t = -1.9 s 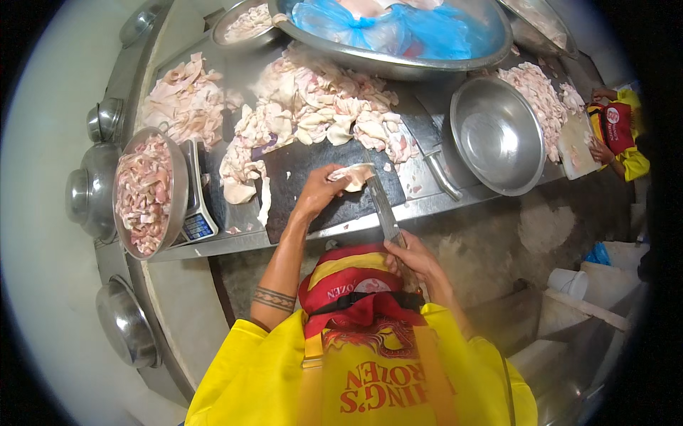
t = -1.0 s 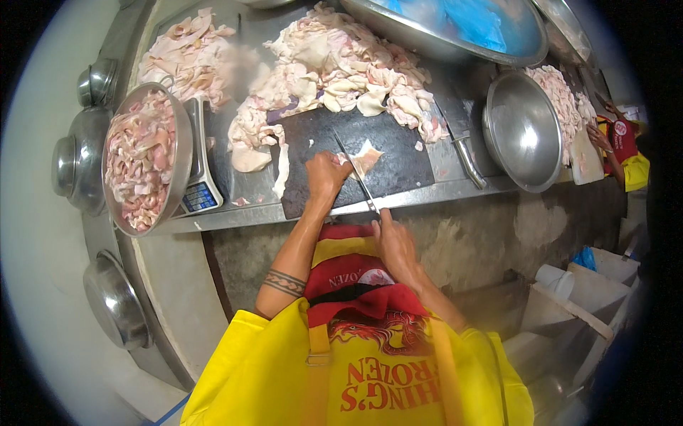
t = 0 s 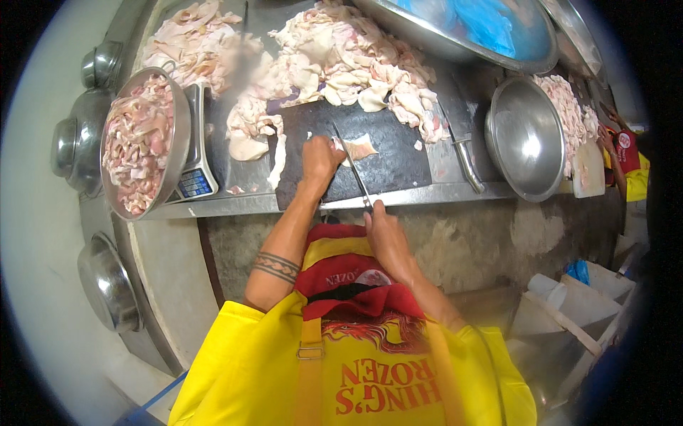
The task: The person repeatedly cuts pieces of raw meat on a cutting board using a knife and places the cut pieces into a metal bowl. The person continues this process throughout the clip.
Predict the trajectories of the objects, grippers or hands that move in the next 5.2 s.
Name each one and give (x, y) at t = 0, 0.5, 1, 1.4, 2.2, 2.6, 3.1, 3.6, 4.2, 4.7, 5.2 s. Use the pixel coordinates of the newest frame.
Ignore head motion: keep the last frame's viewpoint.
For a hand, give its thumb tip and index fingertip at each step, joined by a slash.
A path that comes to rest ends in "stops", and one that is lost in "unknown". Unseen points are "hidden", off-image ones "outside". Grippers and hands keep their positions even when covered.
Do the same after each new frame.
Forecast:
long kitchen knife: (356, 174) (380, 201) (416, 164) (415, 164) (415, 163) (414, 162) (411, 165) (404, 166) (381, 167) (379, 172) (392, 203)
small pale piece of pork skin: (357, 148) (371, 168) (371, 168) (372, 166) (378, 151) (392, 143) (391, 153) (381, 158) (375, 158) (376, 160) (366, 154)
thin strip of pork fat: hidden (315, 135) (334, 65) hidden hidden hidden hidden hidden hidden hidden hidden
left hand: (339, 151)/(331, 151) (310, 131)/(304, 132) (345, 68)/(341, 75) (367, 170)/(348, 162) (363, 144)/(352, 130) (384, 150)/(376, 145) (375, 150)/(363, 144) (367, 162)/(358, 144) (370, 153)/(359, 148) (369, 153)/(359, 148) (351, 144)/(348, 139)
right hand: (366, 215)/(377, 214) (400, 242)/(409, 236) (426, 204)/(432, 199) (429, 202)/(430, 197) (426, 204)/(430, 201) (424, 204)/(428, 199) (419, 207)/(421, 204) (410, 209)/(414, 203) (381, 209)/(390, 209) (385, 216)/(390, 218) (402, 249)/(410, 247)

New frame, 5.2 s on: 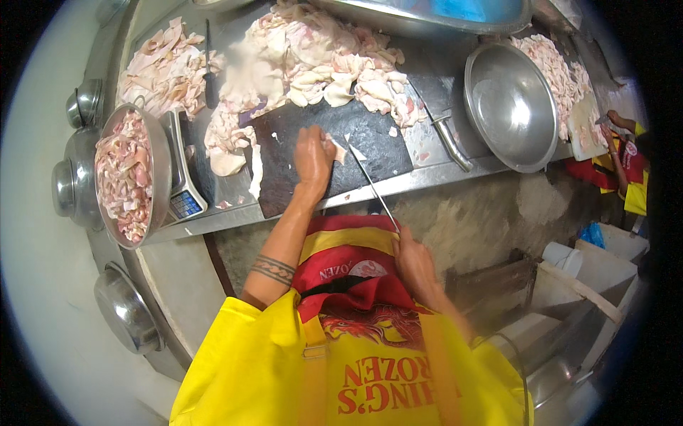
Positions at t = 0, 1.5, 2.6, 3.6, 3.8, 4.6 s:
long kitchen knife: (378, 195) (390, 139) (366, 141) (374, 119) (376, 115) (401, 148)
small pale piece of pork skin: (337, 151) (313, 154) hidden hidden hidden hidden
left hand: (326, 142)/(321, 138) (323, 163)/(308, 159) (256, 150)/(235, 136) (207, 124)/(206, 129) (213, 105)/(216, 107) (302, 143)/(297, 131)
right hand: (394, 240)/(403, 237) (410, 175)/(413, 170) (395, 167)/(404, 164) (388, 129)/(402, 124) (402, 130)/(416, 132) (413, 193)/(414, 189)

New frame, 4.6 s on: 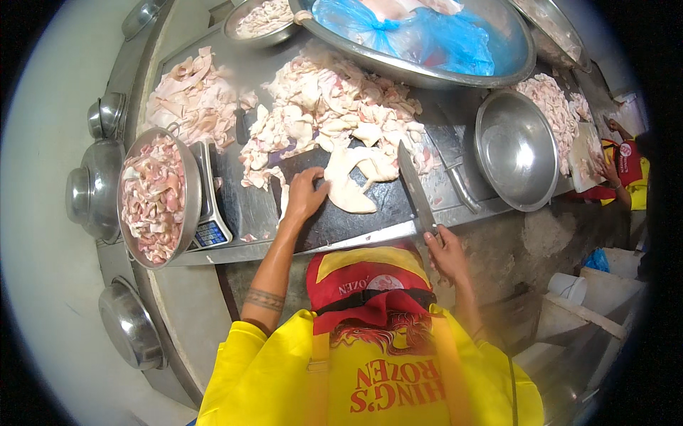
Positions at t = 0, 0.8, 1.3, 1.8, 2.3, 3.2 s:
long kitchen knife: (417, 193) (421, 186) (408, 190) (406, 191) (370, 213) (336, 212)
left hand: (328, 185)/(322, 174) (355, 215)/(350, 201) (349, 188)/(335, 184) (310, 189)/(305, 189) (326, 203)/(319, 201) (326, 206)/(320, 211)
right hand: (427, 234)/(428, 231) (428, 226)/(428, 228) (421, 228)/(422, 228) (423, 229)/(425, 226) (398, 248)/(401, 242) (356, 254)/(365, 252)

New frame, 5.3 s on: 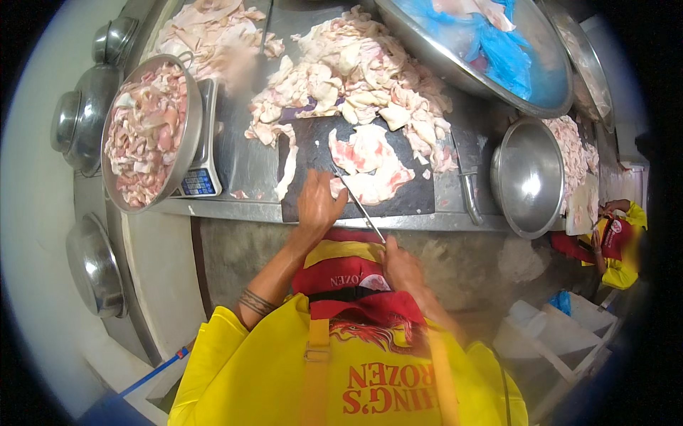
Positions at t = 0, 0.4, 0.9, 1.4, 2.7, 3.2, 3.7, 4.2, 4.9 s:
long kitchen knife: (362, 209) (371, 224) (416, 194) (351, 204) (377, 198) (364, 195) (347, 182) (376, 216) (387, 224)
small white scrap of pork fat: hidden (333, 192) (335, 203) (327, 205) hidden hidden hidden hidden hidden
short white strip of pork fat: hidden hidden hidden hidden hidden hidden hidden (340, 187) (318, 177)
left hand: (342, 186)/(331, 179) (332, 192)/(324, 186) (333, 212)/(328, 199) (336, 209)/(324, 206) (356, 191)/(345, 175) (345, 187)/(332, 185) (346, 189)/(335, 190) (343, 191)/(333, 192) (313, 175)/(304, 164)
right hand: (381, 252)/(391, 249) (394, 266)/(402, 261) (428, 238)/(435, 233) (385, 241)/(390, 235) (398, 243)/(404, 239) (384, 234)/(392, 230) (372, 223)/(379, 222) (404, 257)/(410, 253) (418, 265)/(424, 256)

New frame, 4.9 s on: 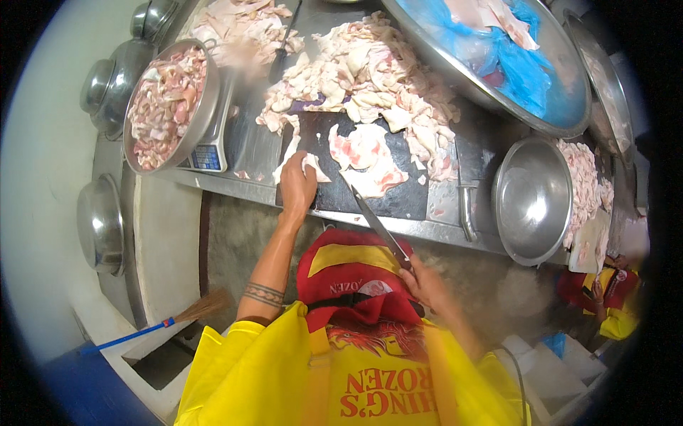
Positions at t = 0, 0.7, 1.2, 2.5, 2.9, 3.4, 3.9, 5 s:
long kitchen knife: (377, 225) (406, 179) (404, 194) (375, 185) (376, 196) (321, 173) (335, 180) (357, 163)
palm-sized pink and white piece of pork: hidden hidden hidden (334, 158) (334, 170) (334, 173) (334, 174) (335, 186)
left hand: (311, 165)/(306, 154) (347, 150)/(341, 131) (325, 166)/(318, 162) (327, 171)/(321, 168) (324, 176)/(318, 178) (325, 177)/(326, 187) (319, 174)/(323, 183) (321, 194)/(317, 196)
right hand: (401, 271)/(410, 263) (407, 228)/(414, 229) (404, 236)/(415, 235) (378, 225)/(391, 222) (378, 244)/(390, 246) (335, 200)/(360, 210) (354, 209)/(377, 221) (366, 202)/(369, 229)

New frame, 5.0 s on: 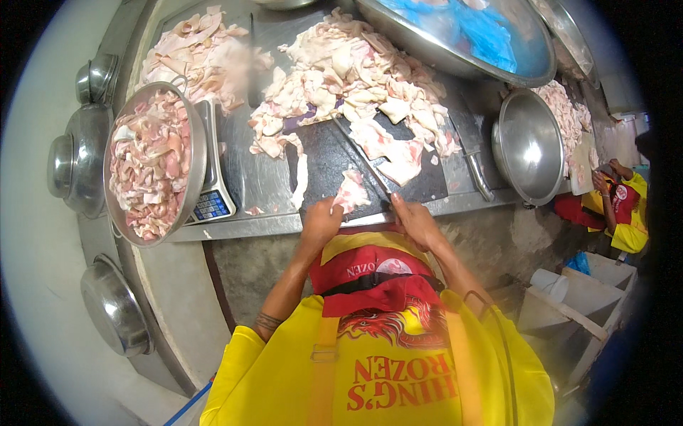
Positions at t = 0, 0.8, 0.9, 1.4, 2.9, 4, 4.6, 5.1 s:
long kitchen knife: (368, 163) (371, 200) (359, 193) (346, 191) (380, 204) (424, 161) (413, 180) (408, 187)
palm-sized pink and white piece of pork: (351, 192) (344, 190) (349, 190) (352, 187) (299, 183) (324, 159) (332, 160) (361, 169)
left hand: (341, 205)/(336, 207) (325, 190)/(330, 200) (346, 202)/(343, 205) (349, 199)/(335, 202) (300, 186)/(293, 199) (131, 186)/(116, 187) (335, 175)/(320, 169) (348, 180)/(339, 178)
right hand: (392, 198)/(398, 222) (398, 226)/(421, 227) (390, 223)/(411, 227) (379, 221)/(396, 232) (412, 230)/(417, 251) (445, 191)/(446, 213) (431, 220)/(441, 217) (416, 234)/(421, 237)

